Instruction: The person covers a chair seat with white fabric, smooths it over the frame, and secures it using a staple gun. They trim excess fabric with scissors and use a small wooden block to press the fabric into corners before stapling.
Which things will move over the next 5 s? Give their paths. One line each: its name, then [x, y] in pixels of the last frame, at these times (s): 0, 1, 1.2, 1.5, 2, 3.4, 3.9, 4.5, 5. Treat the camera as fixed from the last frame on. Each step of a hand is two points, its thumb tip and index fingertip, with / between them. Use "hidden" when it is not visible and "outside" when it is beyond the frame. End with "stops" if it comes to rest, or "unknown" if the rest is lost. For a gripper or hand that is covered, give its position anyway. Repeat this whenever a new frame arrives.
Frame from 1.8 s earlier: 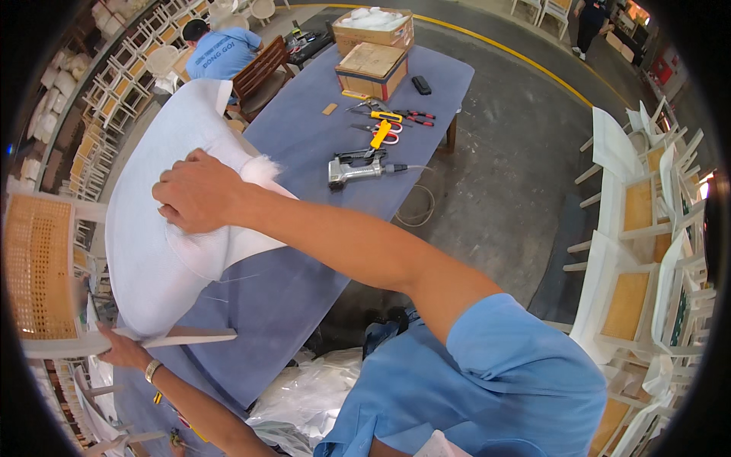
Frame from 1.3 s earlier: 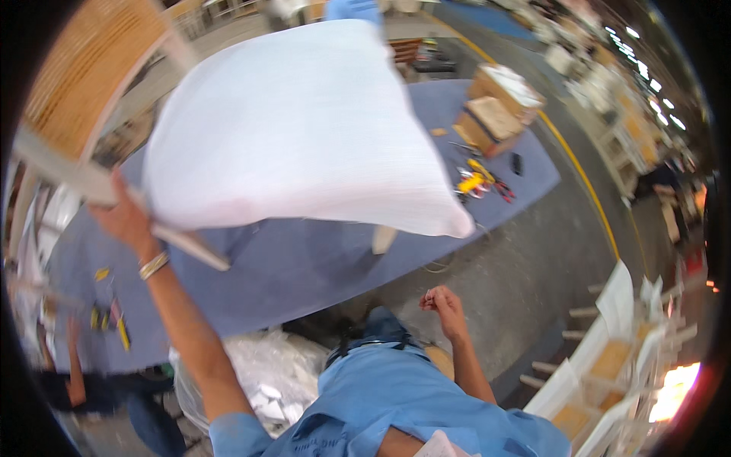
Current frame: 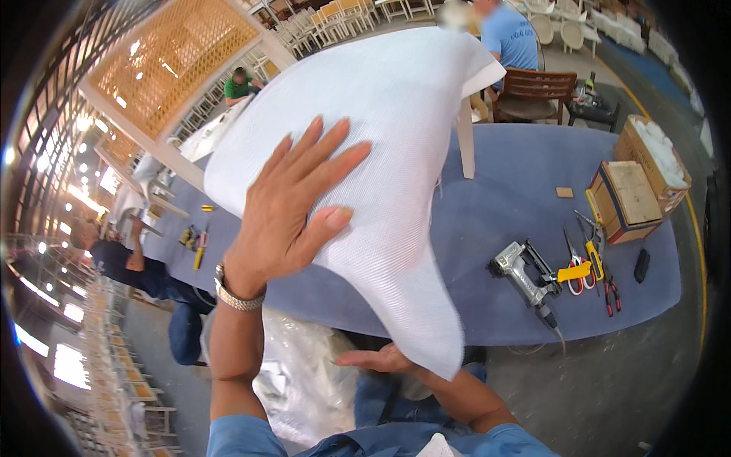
wooden cane-back chair with white fabric seat: [337, 143] [266, 210] [298, 197] [303, 188] [360, 211] [347, 178] [391, 199] [339, 181] [359, 202]
left hand: [355, 208]/[362, 147] [357, 191]/[353, 139] [263, 168]/[271, 136] [243, 131]/[254, 113] [314, 233]/[331, 171] [321, 126]/[318, 89] [385, 242]/[377, 150] [293, 135]/[299, 101] [322, 222]/[352, 170]
right hand: [350, 334]/[373, 283] [417, 245]/[429, 215] [433, 254]/[443, 223] [361, 276]/[374, 243] [334, 295]/[335, 280] [328, 278]/[330, 256] [331, 281]/[330, 262] [341, 275]/[340, 257] [336, 276]/[339, 256]

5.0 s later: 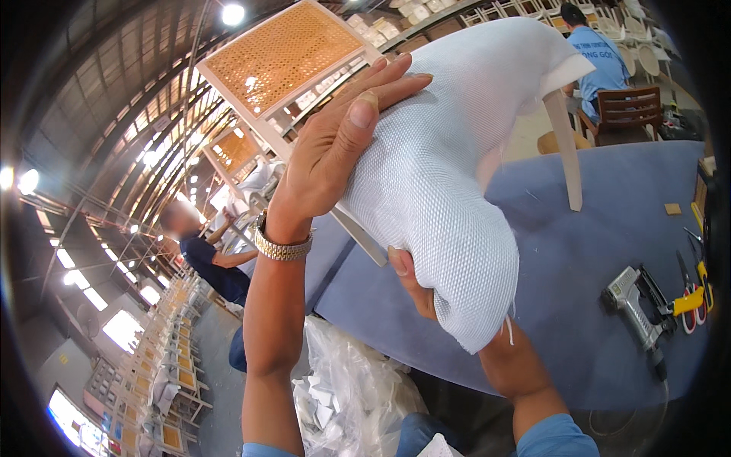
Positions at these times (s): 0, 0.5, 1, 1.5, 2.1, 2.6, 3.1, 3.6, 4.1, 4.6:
wooden cane-back chair with white fabric seat: [428, 126] [436, 122] [463, 108] [460, 103] [449, 104] [427, 108] [414, 117] [383, 134] [412, 132] [400, 114]
left hand: [367, 107]/[417, 87] [371, 121]/[423, 105] [363, 129]/[422, 118] [412, 85]/[433, 74] [429, 108]/[397, 50] [339, 210]/[362, 187] [386, 207]/[341, 198] [424, 181]/[346, 194] [405, 189]/[342, 197] [418, 207]/[340, 210]
right hand: [400, 251]/[407, 224] [404, 262]/[410, 228] [388, 272]/[388, 235] [403, 264]/[394, 241] [397, 273]/[394, 246] [401, 262]/[406, 233] [423, 247]/[426, 220] [455, 221]/[463, 182] [444, 225]/[445, 208] [521, 285]/[517, 262]

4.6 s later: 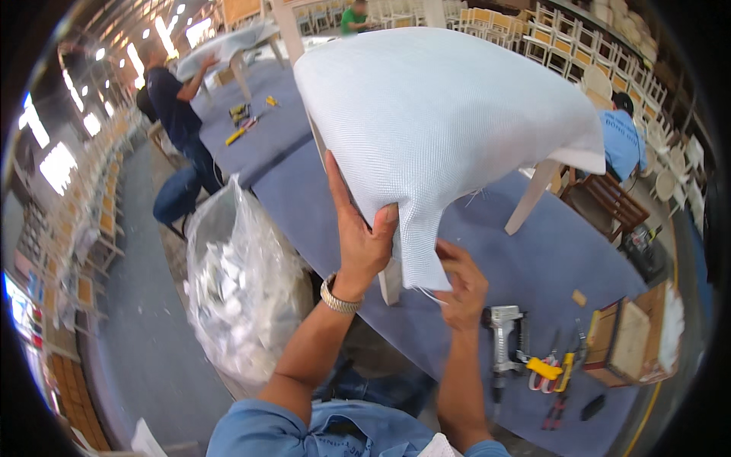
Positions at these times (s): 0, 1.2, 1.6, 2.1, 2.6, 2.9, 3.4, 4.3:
wooden cane-back chair with white fabric seat: [428, 114] [408, 112] [413, 113] [419, 119] [424, 111] [417, 114] [431, 126] [414, 106]
silver pneumatic staple gun: [505, 337] [630, 262] [458, 273] [450, 272] [446, 274] [441, 274] [442, 283] [481, 331]
left hand: [397, 208]/[329, 152] [428, 210]/[336, 145] [417, 205]/[337, 143] [417, 207]/[336, 143] [417, 209]/[328, 141] [418, 207]/[327, 140] [415, 215]/[334, 144] [429, 222]/[331, 152]
right hand: [433, 278]/[439, 258] [592, 251]/[594, 224] [476, 273]/[458, 230] [477, 273]/[455, 235] [471, 283]/[455, 240] [470, 280]/[452, 241] [473, 279]/[458, 249] [408, 284]/[440, 241]

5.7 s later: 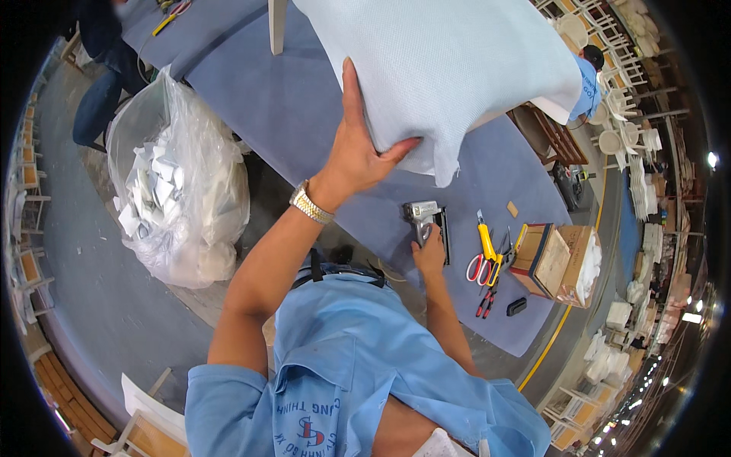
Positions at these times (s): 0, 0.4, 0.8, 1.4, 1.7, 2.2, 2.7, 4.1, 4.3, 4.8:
wooden cane-back chair with white fabric seat: [440, 63] [444, 67] [443, 61] [440, 63] [446, 67] [490, 52] [628, 171] [585, 145] [589, 143] [590, 141]
silver pneumatic staple gun: [427, 225] [452, 224] [448, 207] [444, 192] [439, 180] [446, 271] [425, 258] [512, 255] [519, 252] [515, 240]
left hand: [416, 147]/[344, 61] [421, 138]/[345, 53] [415, 134]/[349, 53] [410, 130]/[348, 55] [413, 124]/[347, 43] [498, 186]/[452, 114] [590, 228]/[623, 203] [541, 189]/[592, 218] [539, 183]/[595, 220] [535, 183]/[592, 218]
right hand: [415, 241]/[433, 221] [441, 234]/[448, 218] [449, 214]/[450, 182] [453, 190]/[445, 166] [446, 196]/[446, 158] [434, 273]/[441, 264] [408, 261]/[429, 251] [487, 250]/[518, 240] [495, 243]/[526, 239] [482, 232]/[518, 229]

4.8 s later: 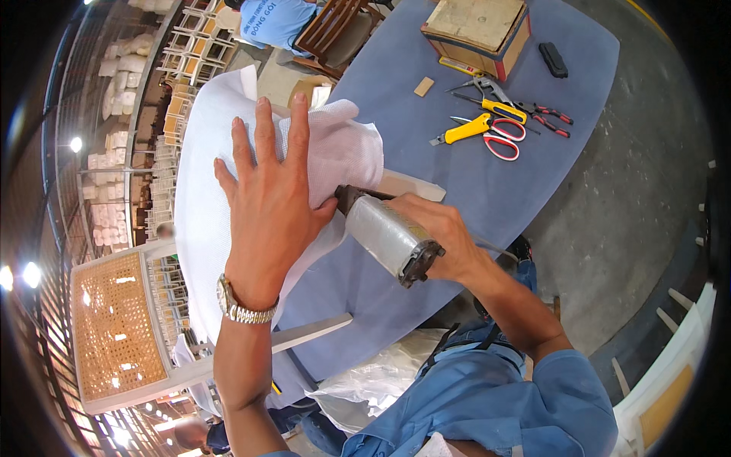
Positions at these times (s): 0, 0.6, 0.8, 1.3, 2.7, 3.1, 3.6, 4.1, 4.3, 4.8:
wooden cane-back chair with white fabric seat: [208, 217] [208, 219] [208, 214] [213, 189] [174, 175] [186, 158] [223, 172] [214, 157] [218, 150] [221, 149]
silver pneumatic staple gun: [386, 232] [394, 224] [389, 223] [397, 235] [414, 265] stops
red and white handled scissors: [497, 135] [497, 135] [497, 135] [497, 135] [490, 133] [488, 134] [491, 148] [474, 161] [452, 165] [436, 171]
left hand: [315, 197]/[306, 96] [315, 197]/[305, 97] [312, 203]/[303, 96] [309, 208]/[301, 101] [252, 158]/[232, 127] [289, 156]/[246, 126] [369, 152]/[355, 132] [372, 147]/[370, 133] [378, 138]/[376, 131] [389, 140]/[387, 133]
right hand: [393, 258]/[380, 208] [401, 248]/[390, 198] [397, 246]/[384, 196] [396, 245]/[385, 203] [480, 141]/[478, 124] [487, 138]/[488, 122] [503, 158]/[493, 134] [475, 202]/[459, 168] [455, 202]/[438, 173] [434, 209]/[420, 179]

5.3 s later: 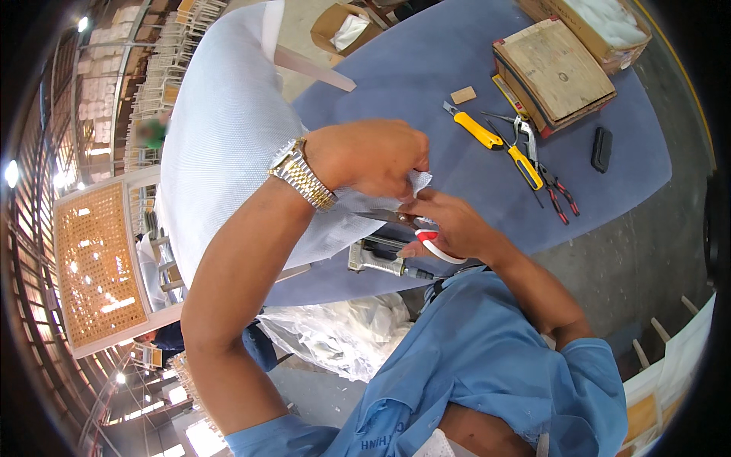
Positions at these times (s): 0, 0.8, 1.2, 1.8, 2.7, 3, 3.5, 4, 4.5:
wooden cane-back chair with white fabric seat: [223, 149] [219, 147] [218, 143] [215, 145] [211, 164] [204, 181] [207, 247] [218, 296] [206, 294]
red and white handled scissors: [416, 227] [400, 219] [398, 216] [396, 218] [419, 227] [474, 204] [433, 149] [417, 216] [469, 205]
left hand: [407, 194]/[410, 175] [409, 183]/[410, 170] [409, 187]/[410, 173] [416, 181]/[416, 173] [434, 172]/[438, 149] [328, 282]/[328, 253] [229, 286]/[205, 288] [228, 324]/[215, 315] [357, 292]/[343, 295]
right hand: [404, 257]/[405, 214] [393, 250]/[390, 210] [392, 245]/[394, 212] [387, 244]/[390, 211] [392, 229]/[393, 204] [464, 207]/[459, 201] [402, 146]/[373, 144] [386, 257]/[376, 221] [430, 236]/[425, 196]

